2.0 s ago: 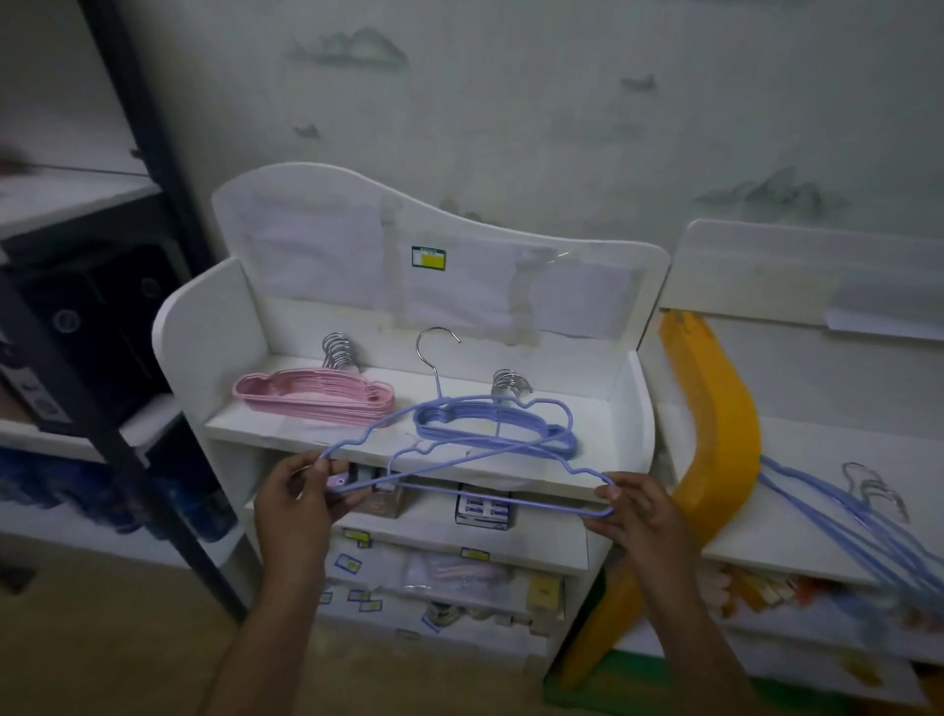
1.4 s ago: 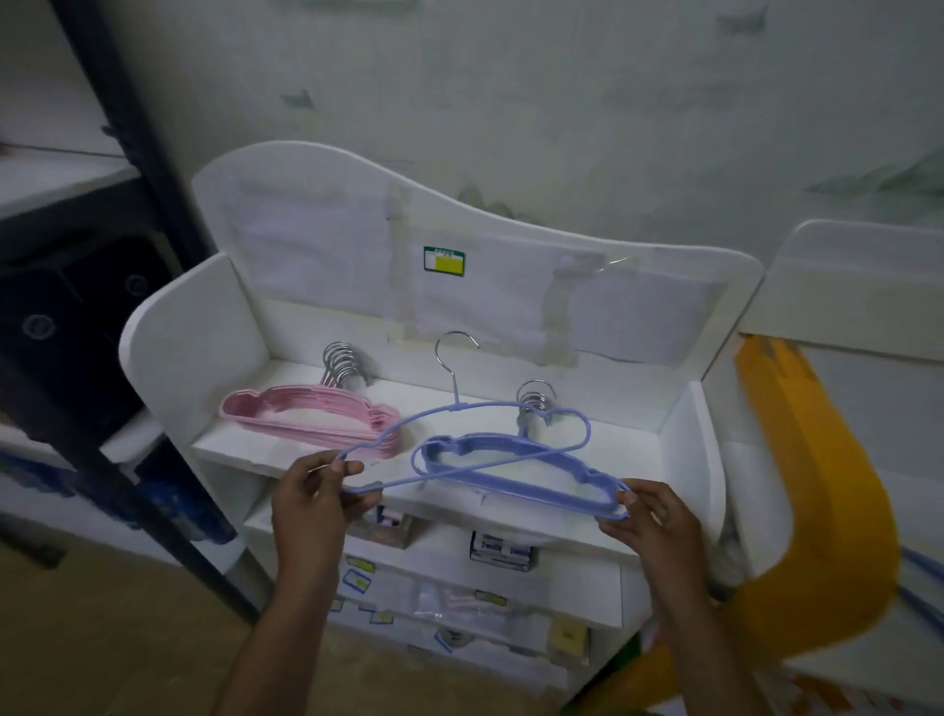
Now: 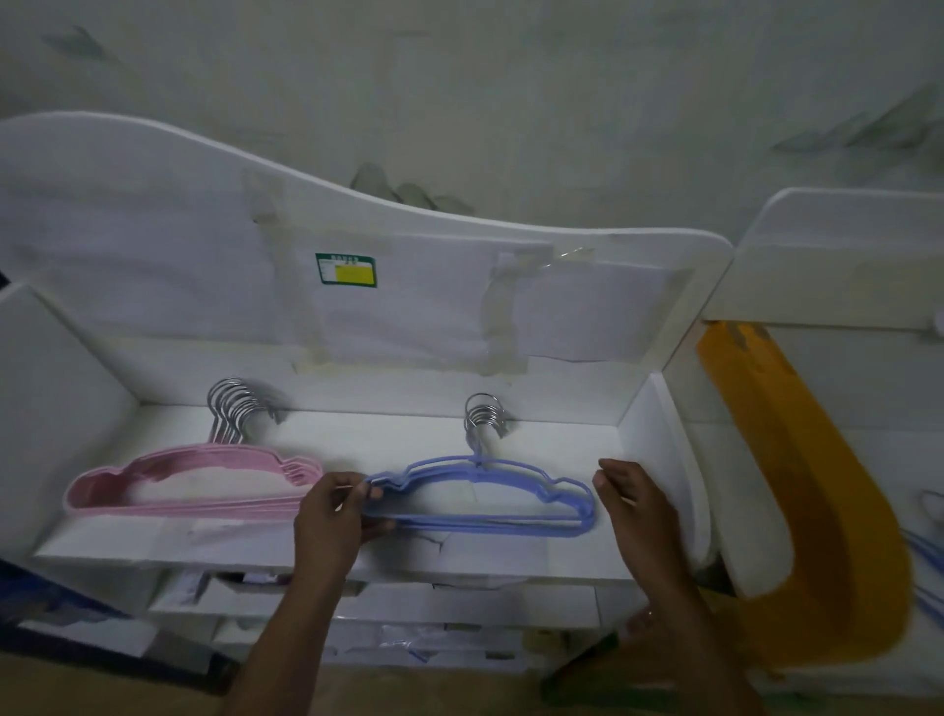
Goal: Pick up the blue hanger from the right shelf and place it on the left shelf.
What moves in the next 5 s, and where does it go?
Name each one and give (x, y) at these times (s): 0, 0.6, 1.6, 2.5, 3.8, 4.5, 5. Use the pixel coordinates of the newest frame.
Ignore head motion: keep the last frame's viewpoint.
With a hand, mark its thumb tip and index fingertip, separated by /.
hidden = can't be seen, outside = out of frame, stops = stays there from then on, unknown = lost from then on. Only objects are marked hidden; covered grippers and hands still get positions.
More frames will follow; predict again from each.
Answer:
left hand: (361, 487)/(366, 490) (373, 502)/(387, 473) (383, 487)/(403, 471) (422, 507)/(413, 452) outside (919, 592)/(898, 545) (855, 542)/(851, 530)
right hand: (602, 479)/(600, 466) (570, 504)/(570, 486) (556, 501)/(557, 513) (594, 521)/(612, 483) outside outside outside

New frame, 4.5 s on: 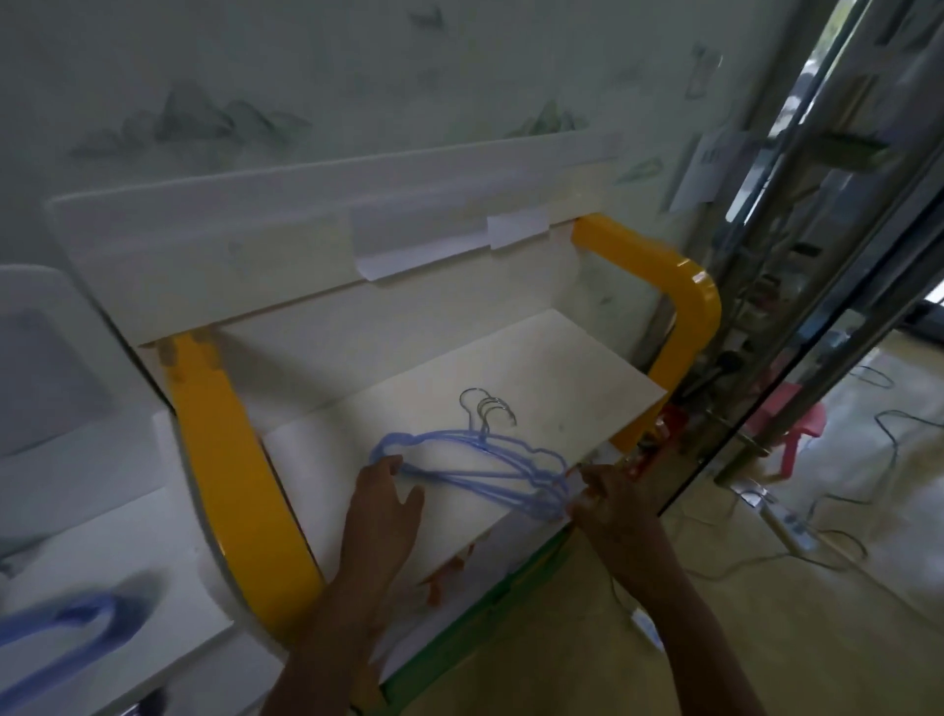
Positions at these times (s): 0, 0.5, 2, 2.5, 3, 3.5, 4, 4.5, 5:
blue hanger: (472, 459) (471, 459) (459, 416) (469, 411) (495, 420) (517, 526) outside outside outside
blue hanger: hidden (477, 469) (479, 462) (488, 458) (522, 472) (553, 566) outside outside outside
left hand: (418, 491)/(403, 460) (395, 470)/(394, 460) (355, 450)/(365, 444) (357, 449)/(369, 441) (370, 475)/(386, 464) (364, 671)/(378, 642) outside unknown
right hand: (568, 499)/(580, 471) (543, 471)/(549, 446) (569, 482)/(568, 483) (595, 462)/(585, 458) (643, 466)/(628, 464) (687, 521)/(678, 521) (557, 616)/(544, 618) outside outside

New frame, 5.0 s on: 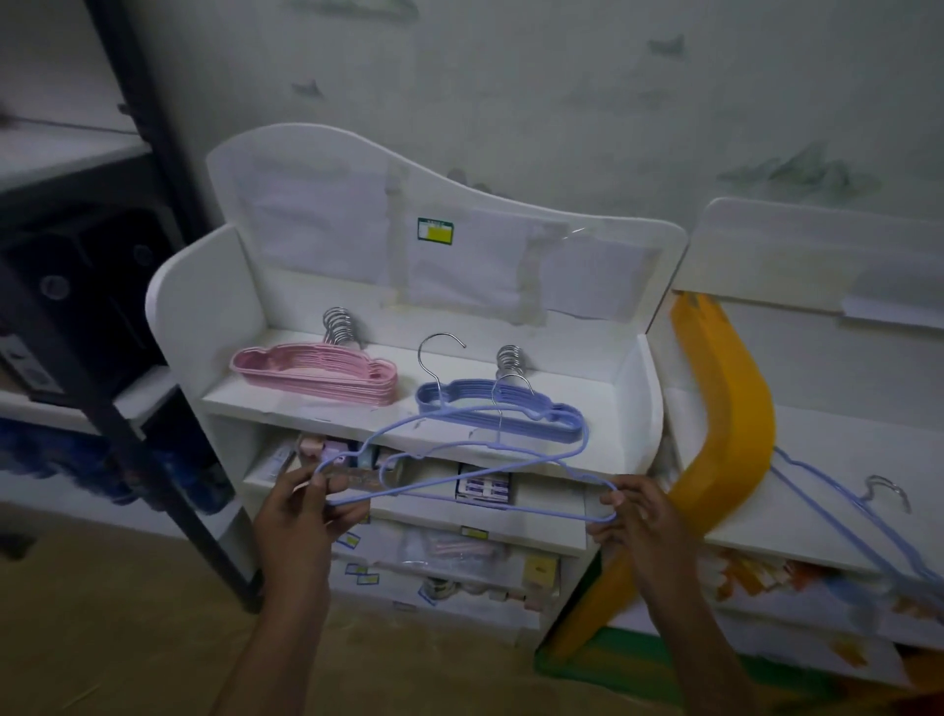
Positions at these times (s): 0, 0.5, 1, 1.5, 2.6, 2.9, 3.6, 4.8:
blue hanger: (451, 446) (451, 372) (472, 360) (482, 363) (502, 390) (504, 398) stops
blue hanger: (497, 478) (496, 404) (506, 396) (502, 405) hidden hidden hidden hidden
left hand: (319, 477)/(332, 468) (343, 397)/(349, 395) (375, 372)/(383, 370) (394, 361)/(402, 360) (425, 382)/(429, 379) (432, 396)/(437, 381) (427, 396)/(441, 382) (458, 374)/(457, 351)
right hand: (616, 493)/(608, 488) (587, 415)/(583, 410) (583, 404)/(580, 397) (588, 405)/(581, 403) (583, 401)/(582, 394) (576, 414)/(576, 403) (573, 414)/(565, 413) (591, 403)/(600, 389)

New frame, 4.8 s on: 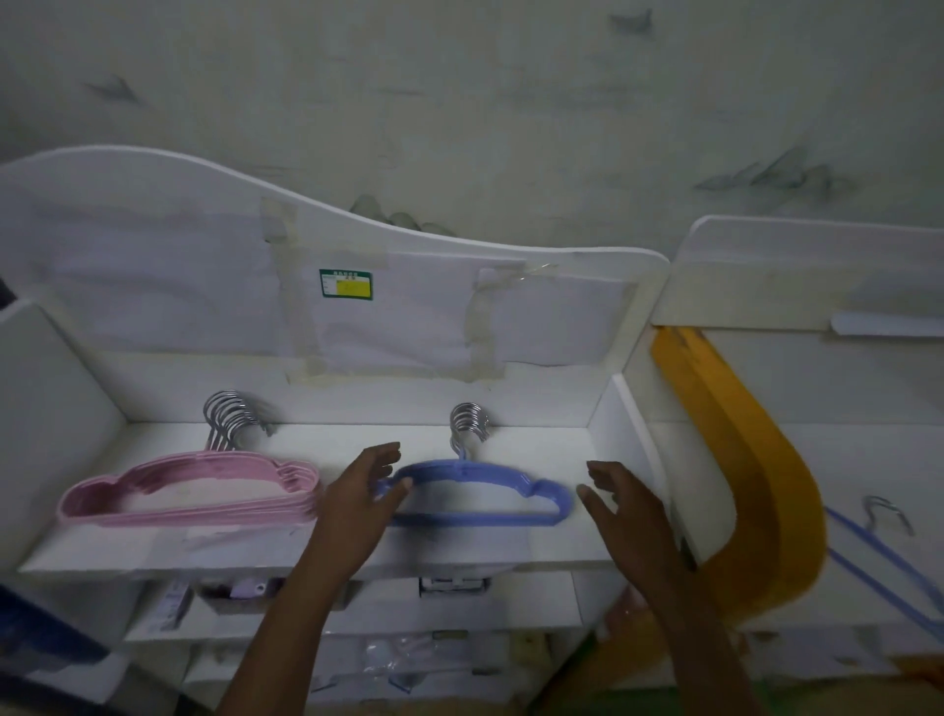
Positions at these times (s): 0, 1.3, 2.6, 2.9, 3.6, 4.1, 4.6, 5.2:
blue hanger: (889, 561) (889, 561) (846, 556) (847, 555) (872, 535) (886, 491) (920, 486) outside
blue hanger: hidden (852, 560) (852, 560) (852, 560) (852, 560) (859, 559) (892, 560) outside
left hand: (405, 482)/(400, 448) (942, 707)/(926, 640) (766, 500)/(761, 480) (765, 491)/(758, 483) (772, 494)/(785, 483) (787, 489)/(789, 473) (811, 484)/(816, 471) (923, 601)/(921, 579)
right hand: (582, 490)/(588, 465) outside outside outside outside outside outside outside

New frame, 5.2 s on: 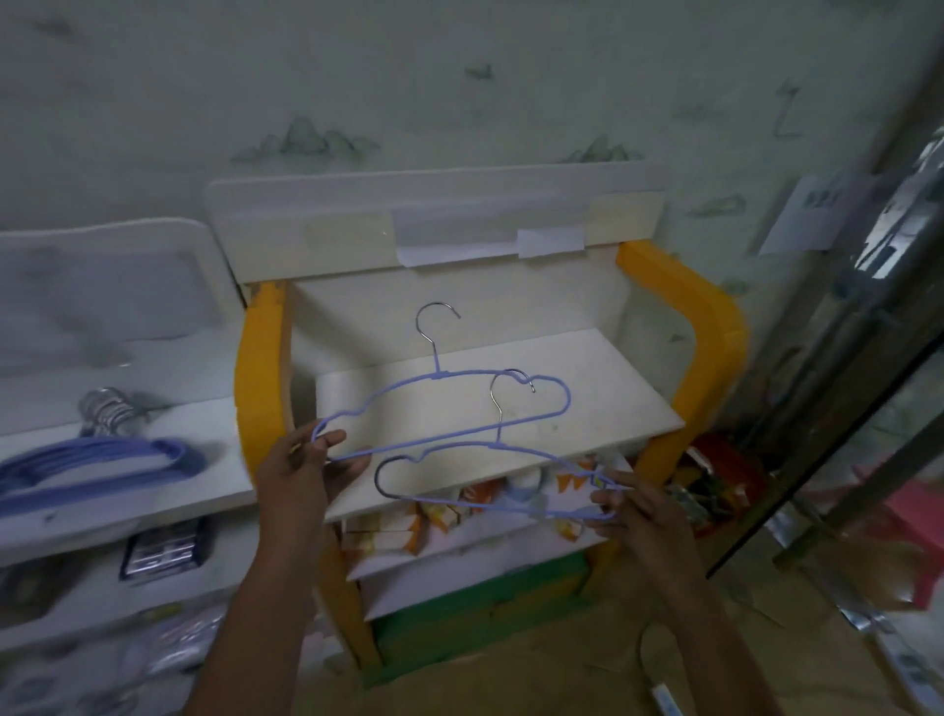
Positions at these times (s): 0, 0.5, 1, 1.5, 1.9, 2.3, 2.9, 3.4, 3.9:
blue hanger: (444, 409) (214, 501) outside outside outside outside outside (18, 446) (41, 453)
blue hanger: (497, 478) (350, 526) (107, 549) outside (12, 498) (73, 461) (71, 465) hidden hidden
left hand: (320, 444)/(326, 428) (31, 606)/(44, 580) outside outside outside outside outside outside outside
right hand: (607, 492)/(595, 481) (482, 521)/(465, 512) (246, 523)/(220, 512) (93, 534)/(85, 522) (115, 475)/(100, 467) (160, 438)/(153, 434) (181, 428)/(174, 433) (179, 416)/(183, 417) (168, 444)/(179, 427)

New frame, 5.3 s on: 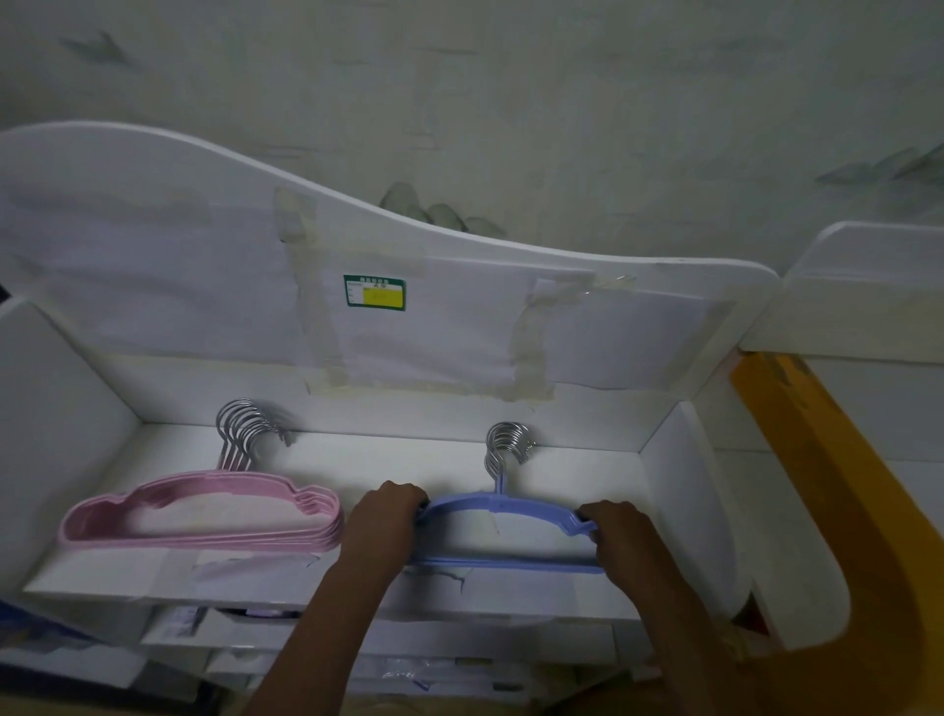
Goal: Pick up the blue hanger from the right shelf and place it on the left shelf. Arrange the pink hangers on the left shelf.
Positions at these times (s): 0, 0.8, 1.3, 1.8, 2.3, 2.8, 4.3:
blue hanger: (501, 528) (497, 525) (499, 523) (498, 526) (500, 525) (498, 525) (491, 564)
left hand: (401, 515)/(418, 513) (444, 496)/(451, 494) (449, 492)/(454, 494) (431, 506)/(441, 495) (380, 513)/(387, 508) (386, 514)/(395, 509) (180, 573)/(171, 522)
right hand: (590, 535)/(578, 519) (549, 510)/(552, 514) (543, 512)/(549, 513) (566, 532)/(568, 521) (611, 536)/(620, 535) (606, 525)/(623, 529) (374, 531)/(388, 479)

